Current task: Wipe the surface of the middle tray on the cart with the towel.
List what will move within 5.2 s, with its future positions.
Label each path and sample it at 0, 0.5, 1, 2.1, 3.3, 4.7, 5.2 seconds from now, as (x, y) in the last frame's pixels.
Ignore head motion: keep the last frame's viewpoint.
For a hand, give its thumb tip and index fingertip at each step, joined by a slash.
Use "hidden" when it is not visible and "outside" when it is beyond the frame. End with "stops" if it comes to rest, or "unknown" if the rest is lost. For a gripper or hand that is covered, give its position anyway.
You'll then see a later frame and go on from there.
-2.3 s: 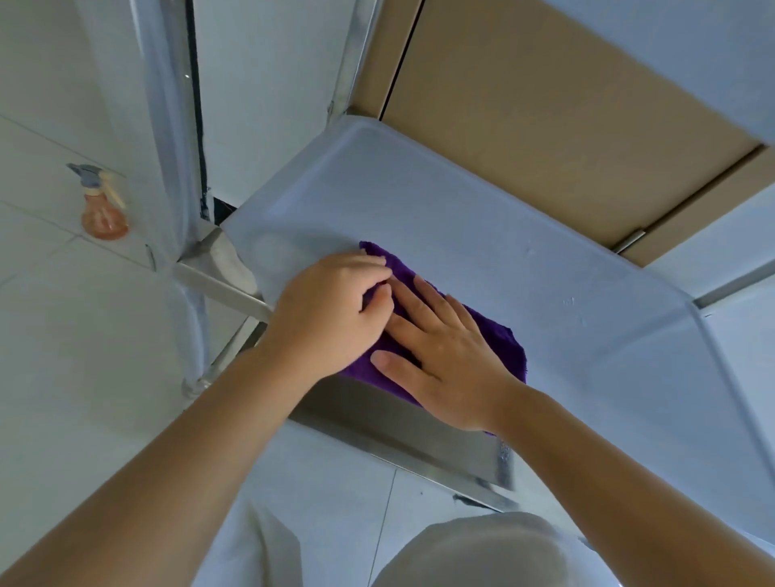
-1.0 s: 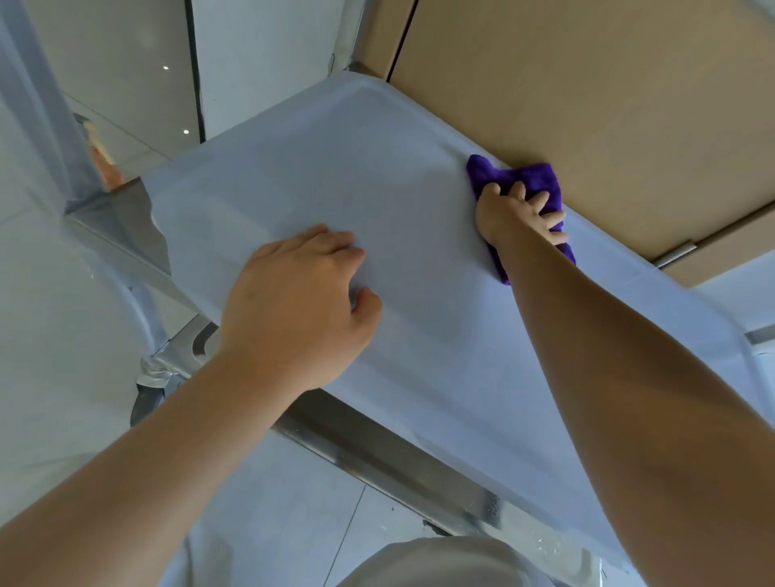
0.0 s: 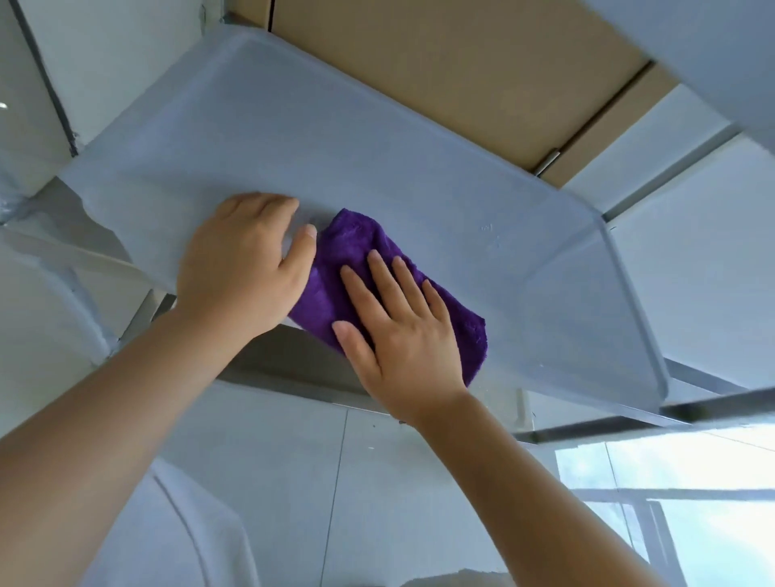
purple towel: (385, 303) (457, 294) (461, 213) (493, 249) (549, 261) (591, 300) (637, 381)
left hand: (304, 218)/(282, 210) (429, 264)/(389, 226) (447, 279)/(416, 226) (475, 271)/(433, 228) (556, 311)/(537, 267) (572, 298)/(534, 255) (598, 328)/(582, 306)
right hand: (340, 309)/(348, 279) (422, 303)/(394, 255) (436, 204)/(433, 174) (464, 238)/(466, 207) (526, 263)/(516, 230) (566, 297)/(564, 265) (613, 370)/(625, 344)

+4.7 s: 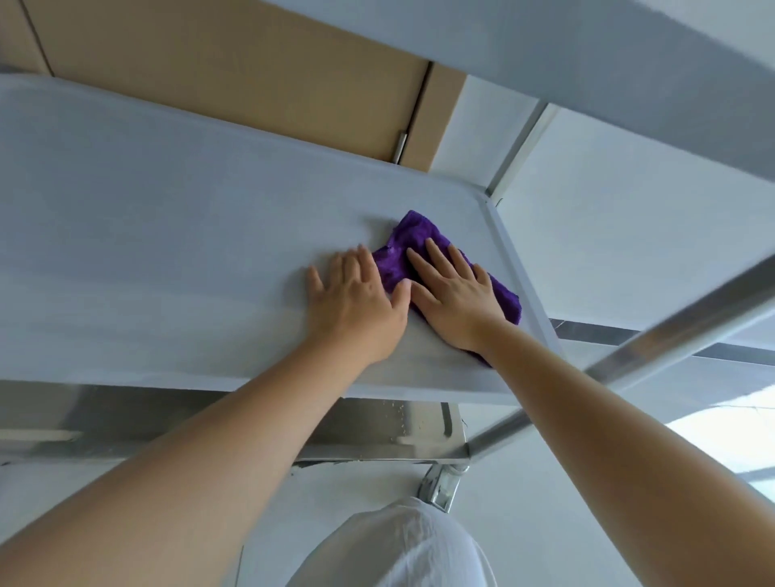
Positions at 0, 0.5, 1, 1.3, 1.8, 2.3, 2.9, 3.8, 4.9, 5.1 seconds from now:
purple towel: (443, 276) (499, 358) (502, 289) (487, 239) (490, 225) (525, 294) (496, 360) (299, 359) (76, 319) outside
left hand: (402, 276)/(359, 238) (427, 304)/(417, 283) (471, 327)/(459, 270) (473, 325)/(453, 277) (475, 330)/(454, 273) (475, 329)/(451, 279) (457, 325)/(440, 328) (201, 316)/(236, 267) (133, 391)/(116, 333) (16, 372)/(9, 321)
right hand: (407, 278)/(409, 244) (457, 350)/(486, 317) (476, 277)/(495, 251) (467, 226)/(484, 207) (491, 211)/(507, 215) (514, 271)/(537, 277) (451, 338)/(458, 321) (243, 351)/(290, 291) (100, 362)/(112, 313) outside

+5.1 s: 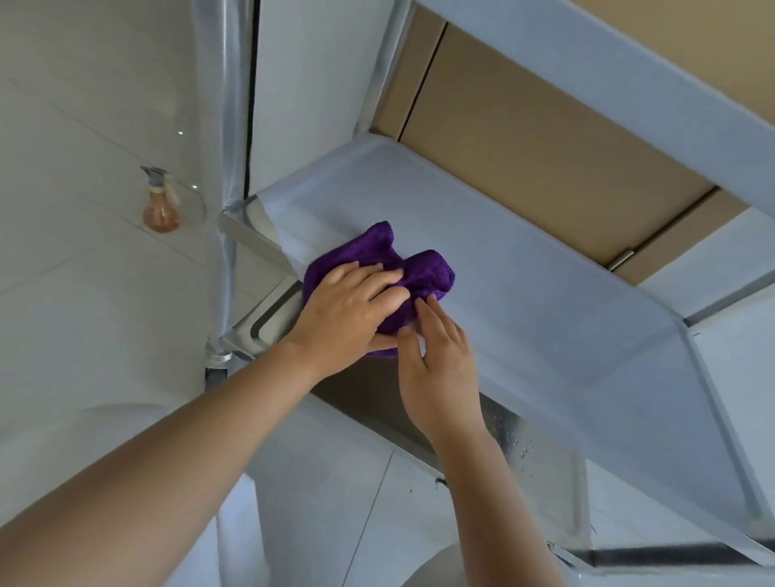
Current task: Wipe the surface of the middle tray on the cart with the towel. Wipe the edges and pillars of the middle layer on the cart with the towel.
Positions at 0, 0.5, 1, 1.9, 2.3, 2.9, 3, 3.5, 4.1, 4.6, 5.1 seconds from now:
purple towel: (377, 286) (280, 236) (123, 69) (236, 65) (241, 165) (245, 123) (254, 40) (245, 157) (234, 239) (302, 250) (338, 195)
left hand: (401, 334)/(393, 299) (319, 256)/(307, 244) outside/(137, 20) (259, 32)/(262, 6) (257, 142)/(239, 121) (273, 95)/(213, 62) outside (264, 136)/(225, 109) (249, 231)/(210, 213) (326, 226)/(269, 209) (353, 168)/(314, 172)
right hand: (406, 320)/(411, 288) (306, 276)/(306, 231) (261, 266)/(269, 197) (293, 325)/(288, 264) (299, 312)/(296, 260) (303, 324)/(310, 267) (301, 328)/(311, 270) (299, 302)/(307, 264) (286, 297)/(307, 225) (331, 317)/(379, 247) (333, 311)/(387, 239)

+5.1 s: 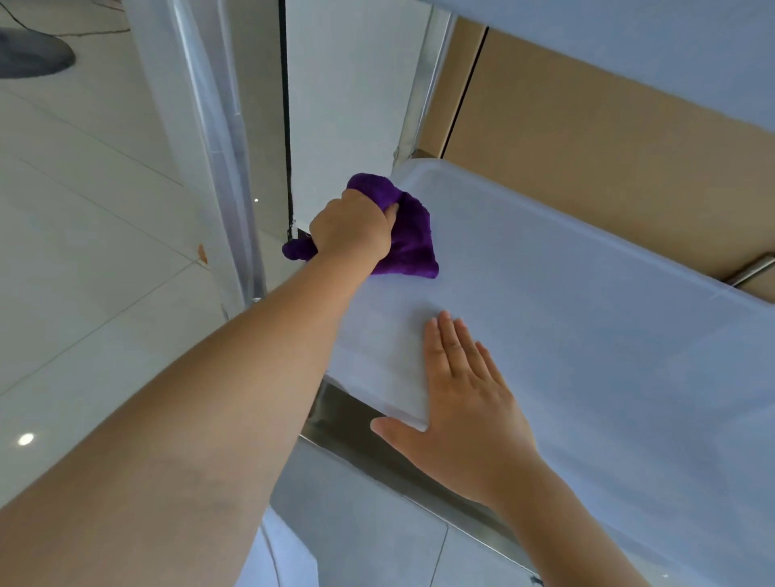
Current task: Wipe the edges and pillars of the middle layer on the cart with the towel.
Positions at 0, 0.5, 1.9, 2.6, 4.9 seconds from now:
purple towel: (378, 230) (407, 196) (488, 452) (759, 569) hidden
left hand: (392, 199)/(349, 207) (423, 171)/(394, 185) (572, 364)/(545, 381) outside/(769, 470) outside
right hand: (373, 396)/(437, 296) (379, 415)/(429, 356) (493, 497)/(540, 394) outside unknown

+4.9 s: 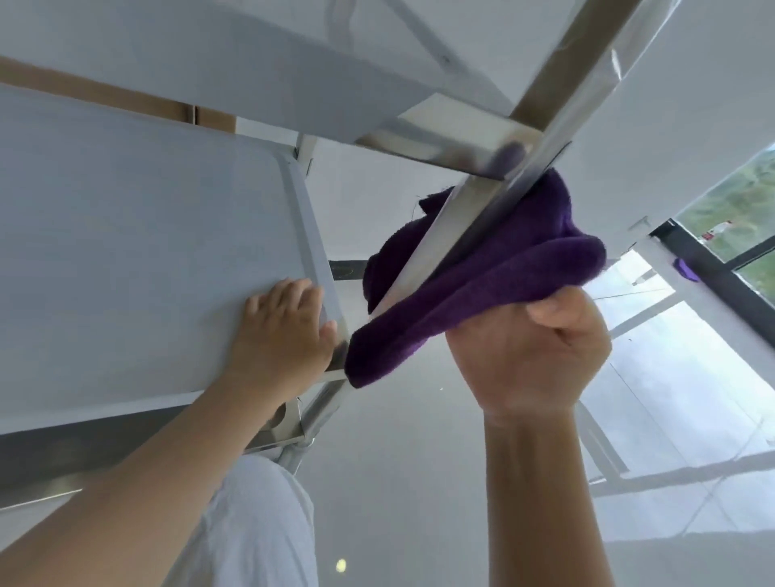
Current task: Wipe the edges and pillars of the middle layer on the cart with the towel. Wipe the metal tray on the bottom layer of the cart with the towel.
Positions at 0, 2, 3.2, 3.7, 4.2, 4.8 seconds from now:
purple towel: (478, 266) (328, 238) (396, 330) (320, 370) (236, 414) outside
left hand: (325, 316)/(315, 290) (319, 315)/(304, 299) (329, 276)/(314, 238) (338, 291)/(338, 294) (24, 470)/(75, 442) outside
right hand: (515, 289)/(504, 267) (308, 232)/(306, 217) (379, 307)/(380, 309) unknown

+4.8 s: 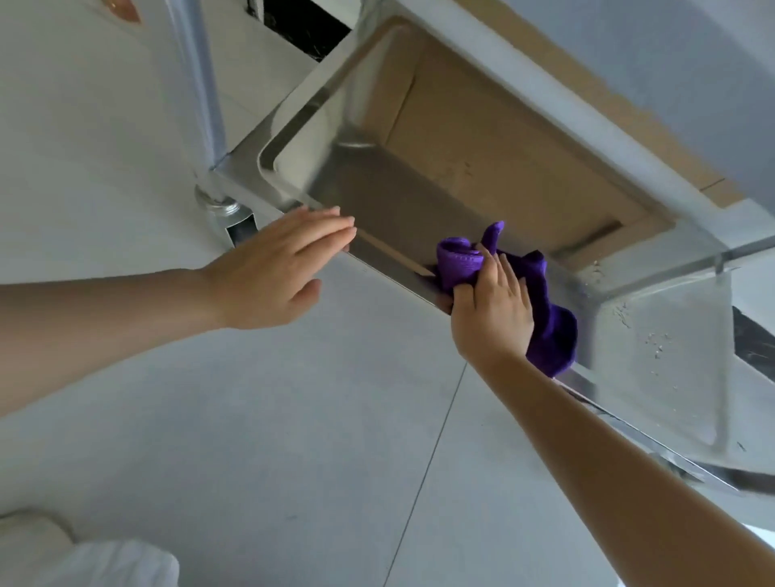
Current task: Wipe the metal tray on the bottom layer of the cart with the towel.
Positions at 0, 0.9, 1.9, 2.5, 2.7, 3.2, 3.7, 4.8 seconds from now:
purple towel: (515, 299) (325, 196) (377, 229) (324, 107) (341, 79) (395, 56) (332, 65) (350, 116)
left hand: (314, 273)/(339, 232) (228, 206)/(236, 143) (237, 221)/(252, 154) (265, 167)/(276, 104) (312, 141)/(306, 71) (313, 158)/(310, 133) (312, 159)/(315, 116) (319, 124)/(302, 71)
right hand: (470, 282)/(478, 244) (277, 213)/(276, 155) (340, 254)/(328, 207) (271, 100)/(263, 71) (306, 68)/(296, 52) (357, 18)/(374, 16) (268, 63)/(299, 78) (292, 118)/(284, 106)

